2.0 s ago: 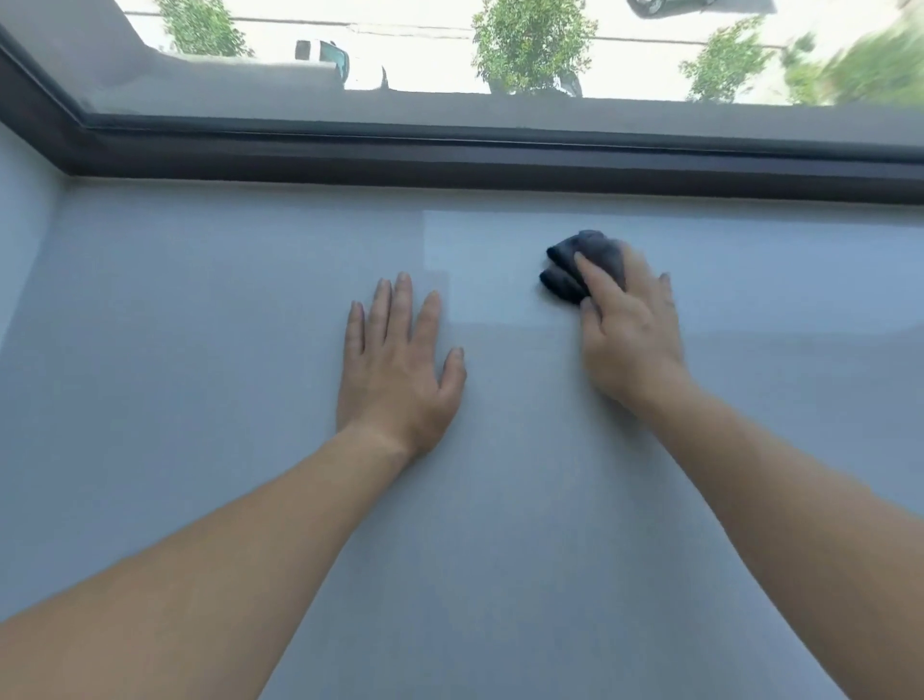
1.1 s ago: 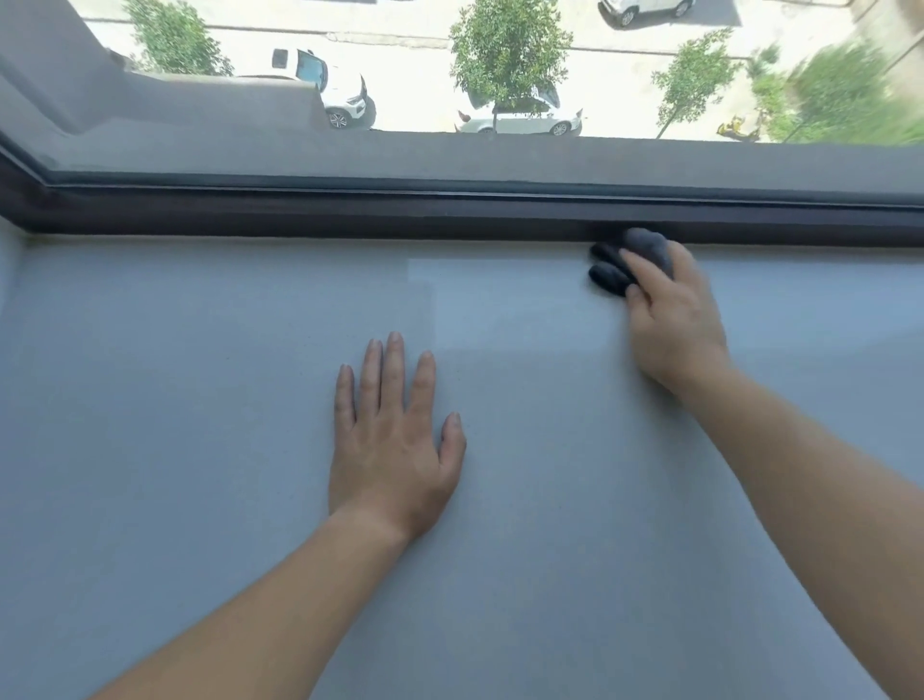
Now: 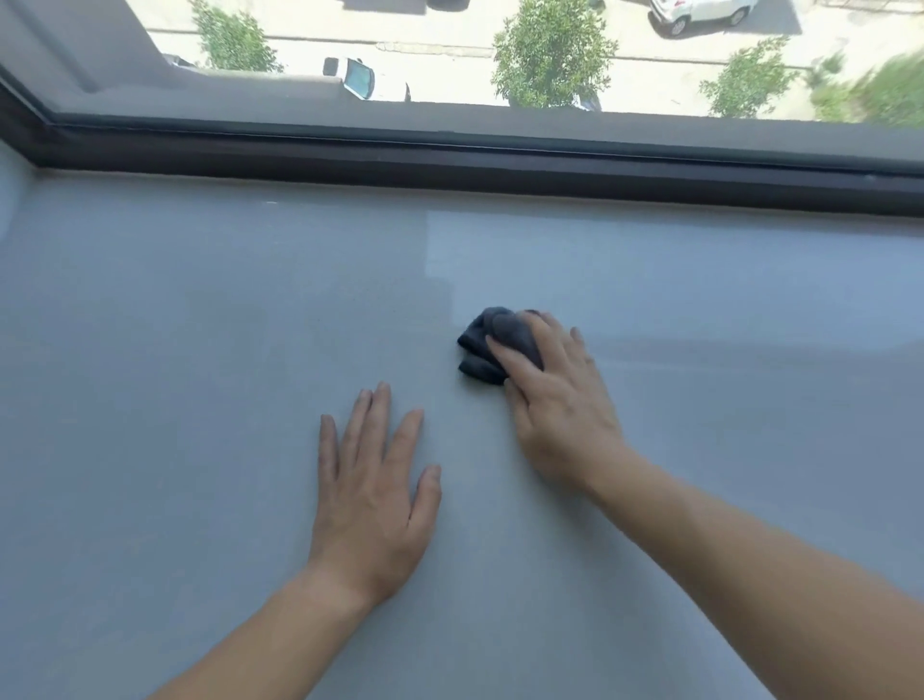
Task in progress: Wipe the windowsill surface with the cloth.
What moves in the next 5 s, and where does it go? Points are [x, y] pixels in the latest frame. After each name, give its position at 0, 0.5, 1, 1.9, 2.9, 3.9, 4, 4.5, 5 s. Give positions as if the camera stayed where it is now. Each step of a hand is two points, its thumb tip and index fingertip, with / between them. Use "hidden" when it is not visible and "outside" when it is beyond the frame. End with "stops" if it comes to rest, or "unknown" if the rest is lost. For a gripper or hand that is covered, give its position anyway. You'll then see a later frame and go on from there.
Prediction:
dark gray cloth: [498, 345] [509, 397] [553, 400] [515, 561] [665, 651] [630, 449] [596, 480] [609, 380] [645, 273]
left hand: [429, 467]/[414, 414] [433, 480]/[414, 416] [431, 478]/[415, 412] [362, 632]/[374, 540] [474, 614]/[475, 528] [525, 548]/[506, 465] [526, 549]/[508, 467] [524, 544]/[504, 473] [532, 350]/[507, 294]
right hand: [515, 381]/[495, 342] [538, 432]/[507, 389] [576, 443]/[553, 396] [536, 611]/[514, 547] outside/[664, 633] [639, 498]/[630, 436] [620, 524]/[590, 470] [632, 411]/[609, 363] [653, 306]/[644, 263]

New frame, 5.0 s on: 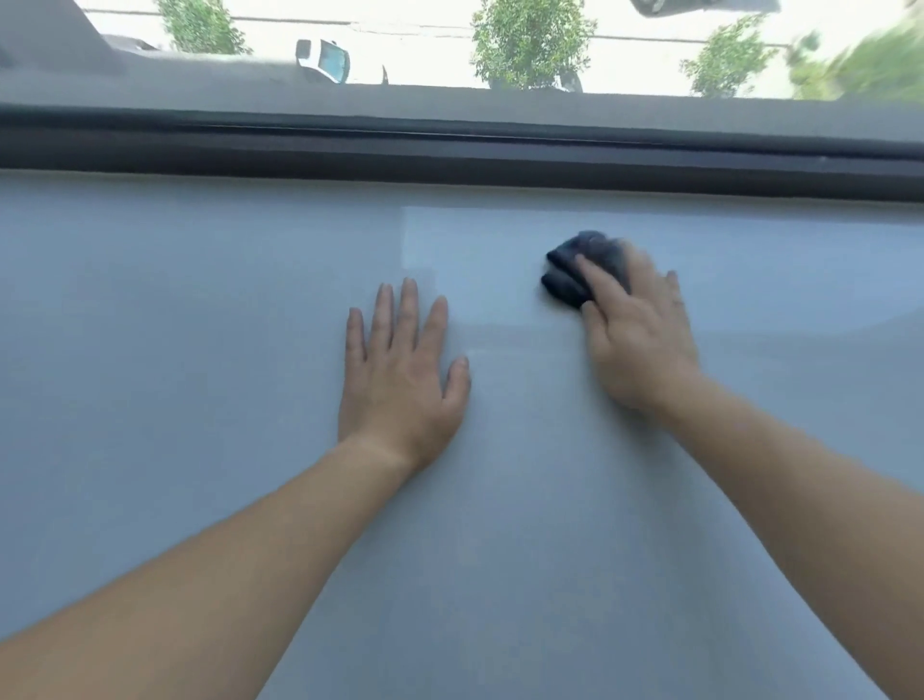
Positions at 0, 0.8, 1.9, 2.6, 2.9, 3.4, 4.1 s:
dark gray cloth: [583, 267] [587, 214] [618, 334] [698, 378] [627, 527] [661, 582] [668, 697]
left hand: [457, 357]/[434, 295] [455, 359]/[432, 302] [545, 502]/[509, 435] [552, 513]/[512, 434] [551, 514]/[511, 434] [541, 504]/[512, 435] outside/[549, 606]
right hand: [591, 303]/[583, 257] [594, 244]/[589, 206] [627, 376]/[617, 327] [712, 419]/[691, 366] [657, 575]/[621, 514] [695, 627]/[661, 567] outside/[673, 683]

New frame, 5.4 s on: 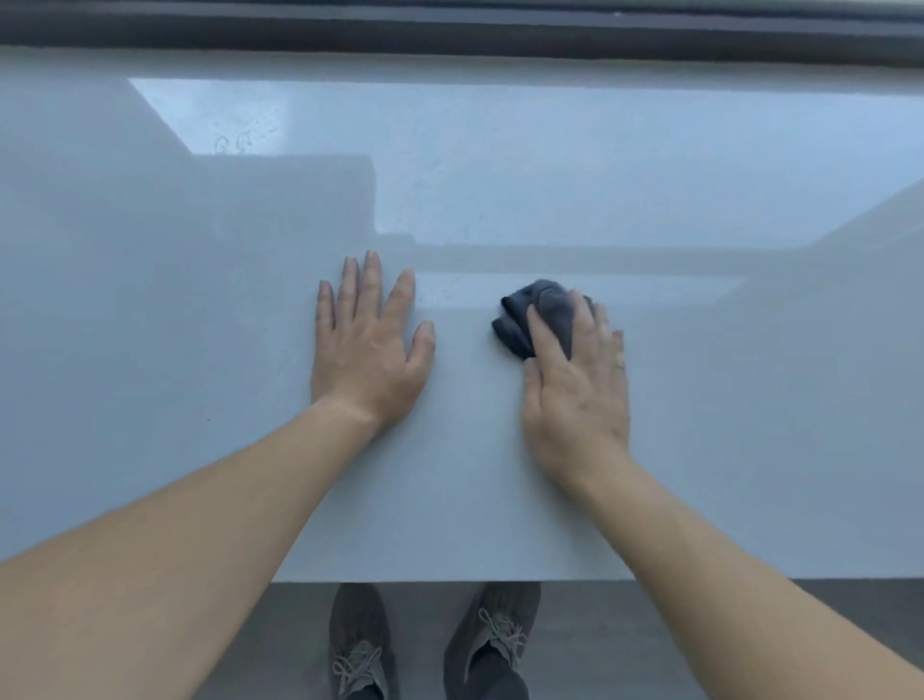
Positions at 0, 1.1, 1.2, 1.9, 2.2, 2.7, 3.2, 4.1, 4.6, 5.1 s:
dark gray cloth: [536, 318] [520, 184] [568, 134] [480, 105] [437, 100] [550, 100] [578, 126] [602, 207] [674, 201] [678, 269]
left hand: [423, 322]/[401, 268] [419, 246]/[392, 206] [425, 196]/[403, 158] [441, 169]/[419, 134] [442, 175]/[420, 141] [443, 168]/[419, 130] [447, 171]/[421, 138] [526, 288]/[497, 244] [530, 285]/[500, 242] [535, 291]/[506, 246]
right hand: [540, 359]/[539, 305] [532, 215]/[520, 177] [564, 166]/[570, 127] [494, 129]/[481, 100] [450, 125]/[436, 98] [557, 127]/[546, 100] [594, 152]/[579, 120] [625, 234]/[603, 197] [681, 237]/[670, 198] [687, 306]/[681, 256]

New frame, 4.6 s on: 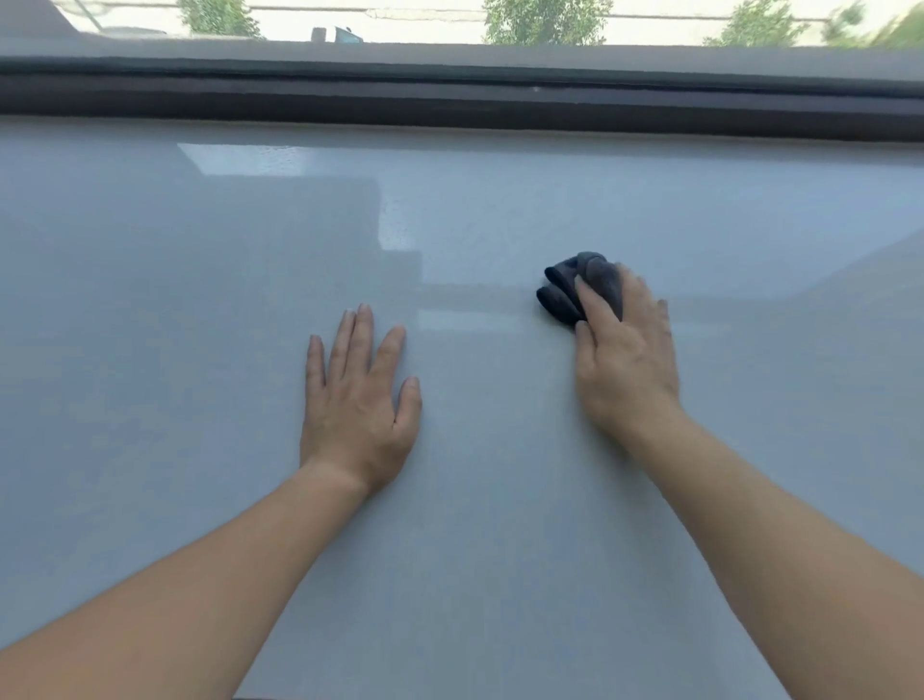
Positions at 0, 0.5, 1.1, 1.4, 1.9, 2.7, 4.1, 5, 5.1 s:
dark gray cloth: [579, 287] [572, 364] [458, 546] [545, 506] [531, 584] [707, 430] [661, 230] [568, 152] [531, 154]
left hand: [409, 379]/[391, 325] [406, 388]/[395, 331] [386, 527]/[387, 447] [389, 534]/[387, 447] [417, 538]/[419, 470] [520, 481]/[496, 409] [503, 267]/[487, 224] stops
right hand: [584, 326]/[578, 282] [579, 405]/[577, 350] [476, 596]/[456, 535] [543, 556]/[549, 493] [542, 642]/[537, 573] [710, 473]/[716, 416] [649, 268]/[661, 224] [563, 184]/[567, 147] [532, 186]/[531, 150]

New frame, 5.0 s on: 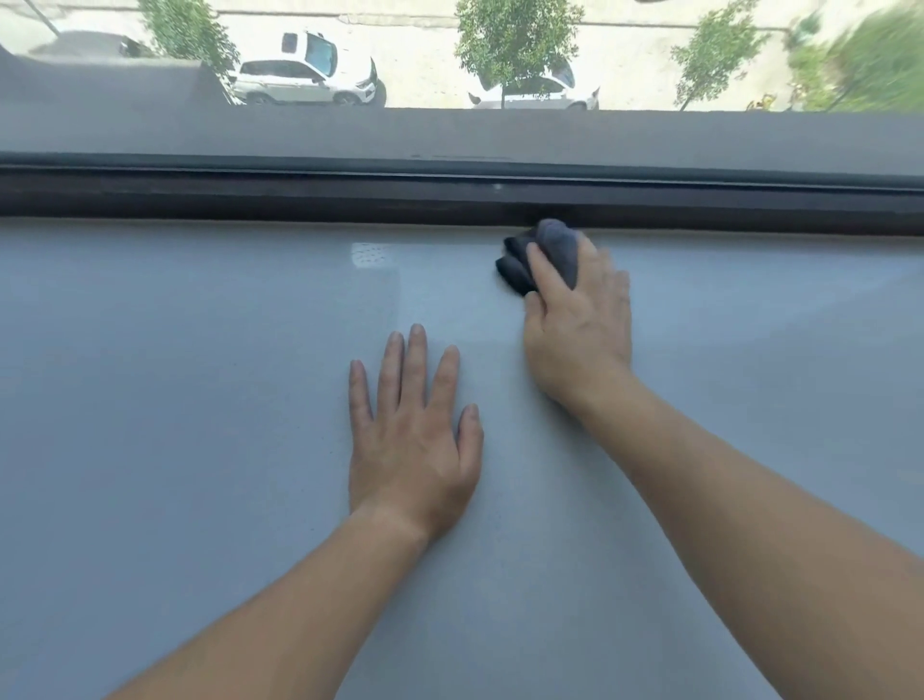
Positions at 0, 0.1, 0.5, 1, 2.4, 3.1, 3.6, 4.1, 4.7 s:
dark gray cloth: [537, 257] [495, 260] [715, 253] [666, 307] [707, 587] [776, 639] outside outside [853, 670]
left hand: [466, 404]/[443, 347] [466, 403]/[445, 348] [469, 406]/[446, 344] [487, 415]/[446, 340] [622, 558]/[572, 472] outside/[601, 630] outside/[599, 674] outside/[641, 694] [738, 642]/[699, 554]
right hand: [533, 295]/[536, 248] [496, 296]/[495, 252] [708, 281]/[717, 242] [665, 344]/[660, 295] [743, 638]/[705, 577] outside/[776, 626] outside outside outside/[855, 652]

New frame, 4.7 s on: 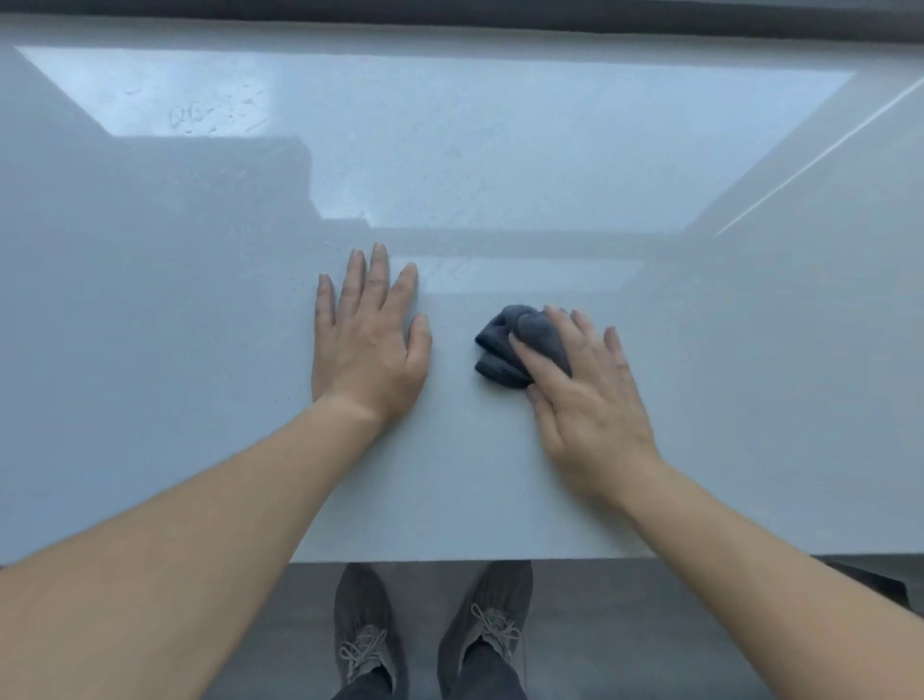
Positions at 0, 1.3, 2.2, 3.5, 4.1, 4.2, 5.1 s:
dark gray cloth: [520, 345] [508, 180] [466, 61] [557, 175] [669, 141] [639, 168] [614, 309]
left hand: [417, 313]/[403, 259] [418, 258]/[411, 219] [427, 156]/[406, 117] [435, 158]/[405, 122] [522, 296]/[499, 250] [523, 296]/[499, 248] [527, 286]/[504, 236]
right hand: [544, 379]/[523, 331] [532, 210]/[511, 171] [478, 89]/[470, 57] [573, 205]/[550, 176] [670, 175]/[667, 136] [645, 206]/[640, 160] [633, 350]/[619, 296]

